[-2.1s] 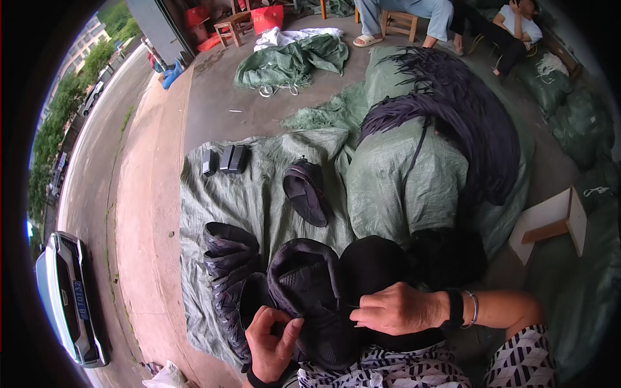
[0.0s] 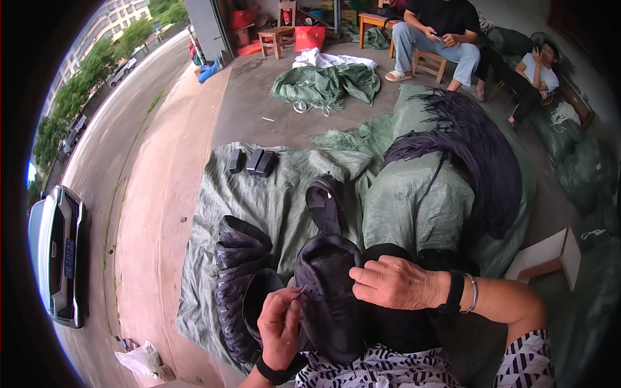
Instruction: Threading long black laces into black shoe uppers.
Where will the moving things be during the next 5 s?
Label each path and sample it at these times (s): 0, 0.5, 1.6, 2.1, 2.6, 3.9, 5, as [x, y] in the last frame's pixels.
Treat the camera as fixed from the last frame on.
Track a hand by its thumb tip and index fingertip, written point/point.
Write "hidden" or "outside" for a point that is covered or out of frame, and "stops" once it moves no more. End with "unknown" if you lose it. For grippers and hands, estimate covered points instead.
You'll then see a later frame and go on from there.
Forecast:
long black shoelace: [325, 296] [327, 291] [330, 292] [334, 290] [387, 273] hidden [326, 291]
left hand: [296, 303]/[300, 300] [304, 298]/[306, 300] [318, 296]/[312, 301] [311, 299]/[309, 295] [308, 304]/[319, 275] [353, 296]/[348, 290] [299, 303]/[315, 287]
right hand: [369, 289]/[369, 287] [363, 283]/[365, 281] [357, 285]/[361, 279] [348, 285]/[353, 280] [380, 233]/[385, 234] [443, 266]/[402, 284] [345, 281]/[346, 287]

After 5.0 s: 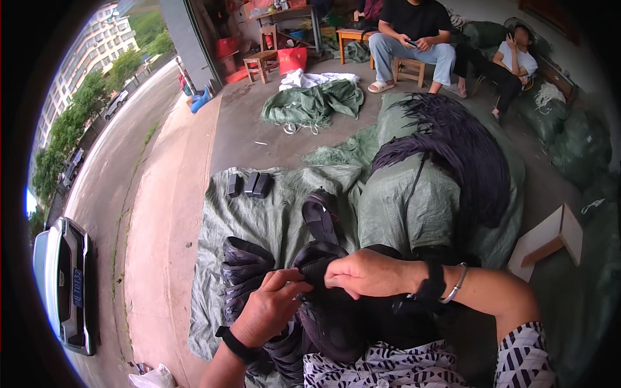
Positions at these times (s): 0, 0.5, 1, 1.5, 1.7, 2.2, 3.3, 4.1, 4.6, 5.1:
black shoe upper: [330, 306] [329, 309] [333, 300] [316, 270] [317, 282] [332, 300] [325, 296] stops
long black shoelace: [318, 291] [308, 297] [345, 271] [331, 291] [369, 236] [473, 230] [365, 284] [286, 313] [325, 291] [327, 292]
left hand: [296, 306]/[308, 288] [301, 304]/[299, 294] [320, 302]/[315, 293] [315, 310]/[305, 301] [313, 311]/[302, 305] [311, 286]/[321, 274] [175, 283]/[183, 284] [174, 316]/[183, 317] [256, 287]/[261, 286] [305, 302]/[302, 303]
right hand: [334, 280]/[336, 286] [319, 298]/[317, 296] [341, 251]/[348, 247] [344, 287]/[349, 303] [423, 182]/[420, 190] unknown

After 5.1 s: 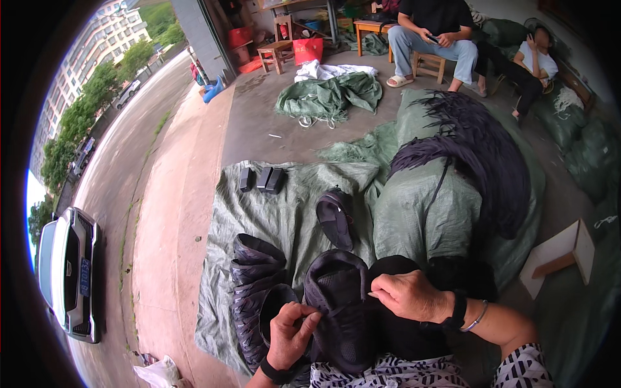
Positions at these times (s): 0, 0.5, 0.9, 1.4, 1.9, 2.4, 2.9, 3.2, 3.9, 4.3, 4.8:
black shoe upper: [340, 310] [343, 310] [329, 304] [341, 316] [340, 313] [352, 315] [353, 313] [354, 311] [356, 314] [351, 305] [348, 320]
long black shoelace: [342, 308] [343, 308] [335, 296] [334, 304] [338, 303] [370, 291] [374, 284] [366, 293] [352, 290] [407, 257] [367, 293]
left hand: [318, 316]/[315, 317] [320, 312]/[312, 315] [309, 310]/[302, 314] [311, 321]/[319, 305] [316, 320]/[328, 310] [348, 317]/[351, 309] [352, 316]/[354, 306] [354, 320]/[352, 312] [355, 326]/[347, 322] [361, 327]/[348, 322] [321, 312]/[328, 288]
right hand: [374, 295]/[379, 290] [372, 300]/[374, 294] [362, 296]/[362, 294] [366, 300]/[369, 294] [356, 300]/[361, 294] [359, 242]/[356, 255] [383, 259]/[391, 261] [366, 282]/[375, 281] [349, 273]/[348, 269] [423, 210]/[408, 211] [425, 245]/[418, 241]

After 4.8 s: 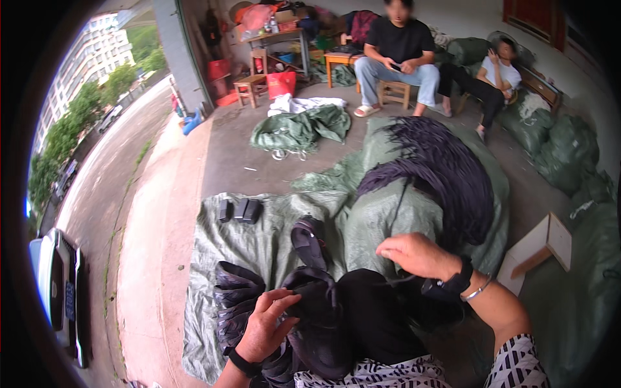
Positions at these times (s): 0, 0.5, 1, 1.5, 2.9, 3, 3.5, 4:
black shoe upper: [316, 320] [305, 325] [305, 320] [316, 324] [341, 339] [341, 339] [341, 339] [335, 309]
long black shoelace: [335, 301] [296, 320] [310, 311] [330, 305] hidden hidden [359, 280] [327, 305]
left hand: [295, 321]/[298, 297] [286, 322]/[284, 316] [301, 333]/[296, 316] [308, 342]/[294, 337] [278, 357]/[282, 336] [277, 361]/[283, 344] [207, 307]/[212, 308] [290, 321]/[278, 315]
right hand: [382, 254]/[376, 252] [307, 318]/[304, 316] [315, 285]/[315, 279] [344, 282]/[343, 301] outside outside [465, 193]/[461, 207] [347, 285]/[340, 279]

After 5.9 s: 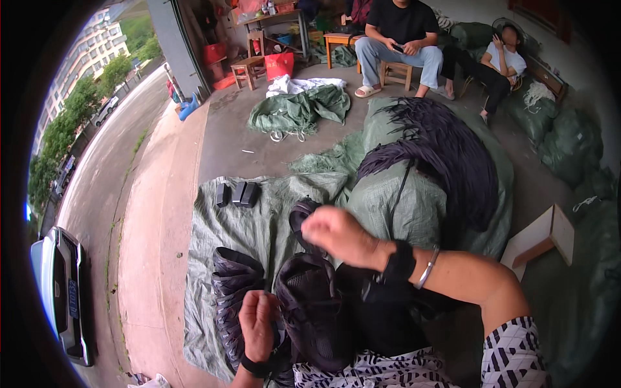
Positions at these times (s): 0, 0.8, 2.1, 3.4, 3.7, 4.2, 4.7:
long black shoelace: [315, 296] [318, 302] [306, 300] [328, 278] [297, 303] [301, 305] [332, 277]
left hand: [263, 295]/[271, 301] [283, 303]/[288, 310] [284, 298]/[286, 311] [281, 300]/[285, 309] [284, 304]/[289, 308] [287, 300]/[290, 310] [285, 303]/[289, 315]
right hand: [306, 233]/[309, 234] [342, 289]/[351, 286] [307, 273]/[308, 270] [338, 256]/[335, 253] [304, 290]/[300, 286] [300, 294]/[301, 291] [376, 237]/[379, 235]

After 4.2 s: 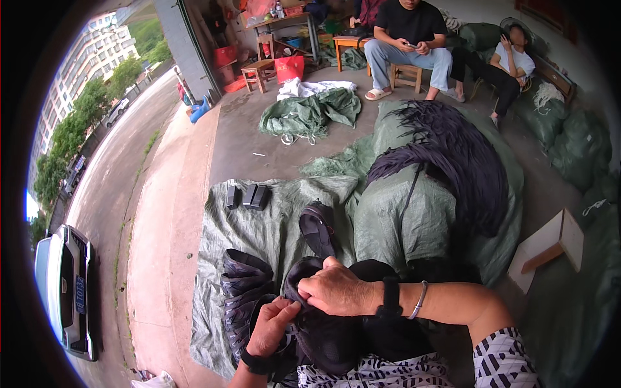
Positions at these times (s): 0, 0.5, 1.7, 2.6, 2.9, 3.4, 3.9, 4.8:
black shoe upper: [322, 320] [321, 313] [320, 318] [305, 323] [304, 325] hidden hidden [244, 298]
black shoe upper: [260, 312] [260, 312] [260, 312] [252, 336] [249, 344] [286, 326] [284, 338] [244, 304]
long black shoelace: [309, 310] [341, 283] [331, 308] [302, 314] hidden hidden hidden hidden
left hand: [295, 305]/[298, 315] [293, 308]/[297, 320] [292, 317]/[296, 322] [262, 293]/[274, 283] [242, 319]/[246, 302] [246, 305]/[252, 288] [230, 313]/[256, 297] [278, 341]/[272, 326]
right hand: [309, 300]/[309, 296] [387, 244]/[390, 241] [353, 313]/[356, 318] [337, 310]/[318, 288] [313, 294]/[305, 285] [291, 251]/[287, 254] [272, 300]/[262, 283] outside

